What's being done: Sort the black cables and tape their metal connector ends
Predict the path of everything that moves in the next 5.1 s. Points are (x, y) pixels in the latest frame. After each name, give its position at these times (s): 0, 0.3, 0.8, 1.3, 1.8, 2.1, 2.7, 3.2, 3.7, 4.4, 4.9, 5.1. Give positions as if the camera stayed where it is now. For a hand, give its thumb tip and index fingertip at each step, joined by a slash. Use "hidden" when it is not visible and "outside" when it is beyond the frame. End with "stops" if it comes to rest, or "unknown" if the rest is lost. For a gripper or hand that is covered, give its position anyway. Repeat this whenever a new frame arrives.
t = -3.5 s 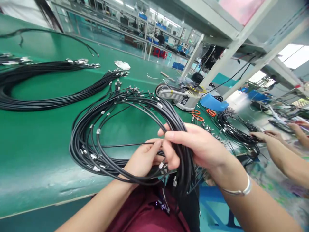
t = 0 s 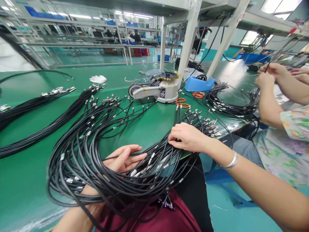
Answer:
bundle of black cables with metal connectors: (109, 177) (109, 180) (106, 178) (107, 178) (106, 181) (107, 181) (108, 187) (106, 187) (109, 185) (81, 181) (79, 180) (85, 176)
left hand: (133, 146)/(137, 147) (132, 147)/(137, 148) (132, 148)/(136, 147) (137, 155)/(137, 147) (138, 151)/(140, 147) (138, 149)/(143, 149) (148, 160)/(146, 152) (146, 158)/(141, 153) (98, 167)/(95, 160) (73, 178)/(74, 174) (63, 178)/(67, 179) (58, 179)/(58, 181)
right hand: (171, 142)/(172, 143) (166, 150)/(168, 150) (174, 143)/(172, 143) (163, 151)/(161, 152) (161, 153)/(159, 155) (155, 153)/(152, 154) (155, 153)/(153, 153) (153, 155)/(150, 153) (156, 156)/(153, 156) (75, 211)/(80, 193) (74, 207)/(76, 195) (76, 204)/(81, 199)

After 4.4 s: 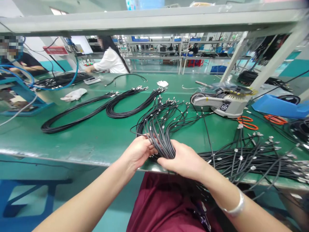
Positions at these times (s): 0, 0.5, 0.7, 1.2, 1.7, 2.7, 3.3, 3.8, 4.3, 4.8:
bundle of black cables with metal connectors: (164, 145) (167, 143) (170, 143) (172, 139) (170, 139) (169, 139) (166, 137) (171, 137) (173, 135) (169, 137)
left hand: (161, 141)/(161, 139) (158, 138)/(159, 139) (152, 137)/(153, 139) (141, 138)/(142, 137) (147, 142)/(148, 145) (150, 149)/(149, 152) (151, 144)/(153, 150) (148, 127)/(149, 126) (154, 130)/(157, 130) (159, 134)/(161, 132)
right hand: (161, 160)/(161, 152) (165, 158)/(164, 151) (166, 156)/(169, 155) (165, 151)/(169, 161) (161, 150)/(161, 148) (160, 150)/(160, 148) (159, 148)/(160, 147) (163, 148)/(165, 148) (165, 144)/(164, 143) (165, 148)/(163, 145)

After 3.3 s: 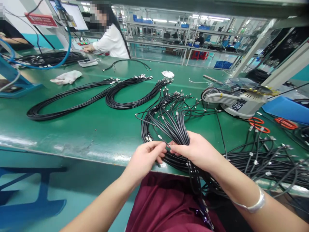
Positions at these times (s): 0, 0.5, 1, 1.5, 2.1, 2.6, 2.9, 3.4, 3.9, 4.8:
bundle of black cables with metal connectors: (182, 135) (186, 136) (190, 134) (185, 136) (187, 135) (185, 136) (200, 124) (195, 132) (187, 134) (189, 133)
left hand: (163, 142)/(165, 149) (156, 121)/(159, 120) (166, 126)/(170, 126) (172, 131)/(174, 129) (180, 157)/(170, 142) (190, 172)/(172, 151) (196, 200)/(210, 188) (160, 157)/(166, 156) (162, 147)/(167, 144) (145, 122)/(149, 117)
right hand: (174, 148)/(174, 146) (179, 149)/(179, 148) (182, 144)/(180, 142) (180, 149)/(177, 145) (176, 148)/(174, 146) (176, 150)/(178, 156) (188, 134)/(187, 137) (183, 143)/(183, 142) (180, 148)/(174, 143) (178, 144)/(181, 148)

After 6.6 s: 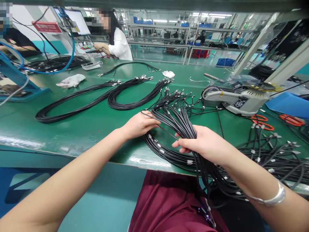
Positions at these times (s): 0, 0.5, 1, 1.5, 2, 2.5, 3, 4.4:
bundle of black cables with metal connectors: (186, 130) (190, 131) (187, 131) (191, 130) (192, 127) (192, 132) (189, 131) (184, 135)
left hand: (159, 127)/(162, 127) (150, 129)/(156, 125) (163, 149)/(166, 152) (186, 166)/(186, 163) (182, 158)/(178, 159) (150, 132)/(151, 134) (160, 122)/(162, 121) (153, 126)/(156, 125)
right hand: (180, 145)/(178, 140) (182, 144)/(180, 144) (181, 148)/(181, 146) (184, 144)/(181, 142) (186, 143)/(184, 142) (186, 148)/(186, 144) (181, 142)/(181, 147) (177, 151)/(179, 149)

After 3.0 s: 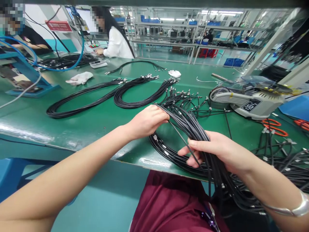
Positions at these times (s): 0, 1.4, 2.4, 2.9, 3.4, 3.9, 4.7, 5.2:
bundle of black cables with metal connectors: (197, 133) (191, 136) (200, 134) (204, 131) (207, 126) (208, 124) (218, 120) (218, 122)
left hand: (167, 121)/(169, 121) (158, 125)/(161, 124) (149, 121)/(153, 119) (163, 139)/(165, 141) (161, 136)/(164, 136) (155, 126)/(159, 127) (174, 144)/(179, 144) (221, 168)/(222, 171)
right hand: (189, 143)/(188, 148) (185, 152)/(186, 150) (189, 146)/(189, 142) (192, 140)/(187, 137) (193, 136)/(193, 135) (196, 133)/(192, 135) (216, 127)/(208, 125) (213, 130)/(202, 127)

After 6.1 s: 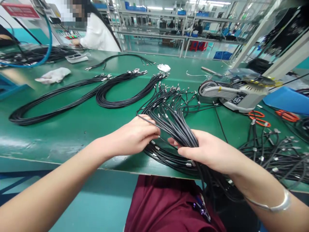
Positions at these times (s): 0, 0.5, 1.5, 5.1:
bundle of black cables with metal connectors: (187, 137) (186, 138) (198, 131) hidden
left hand: (157, 136)/(158, 140) (154, 128)/(155, 129) (169, 163)/(172, 164) unknown
right hand: (180, 152)/(174, 145) (176, 152)/(176, 147) (187, 143)/(183, 140) unknown

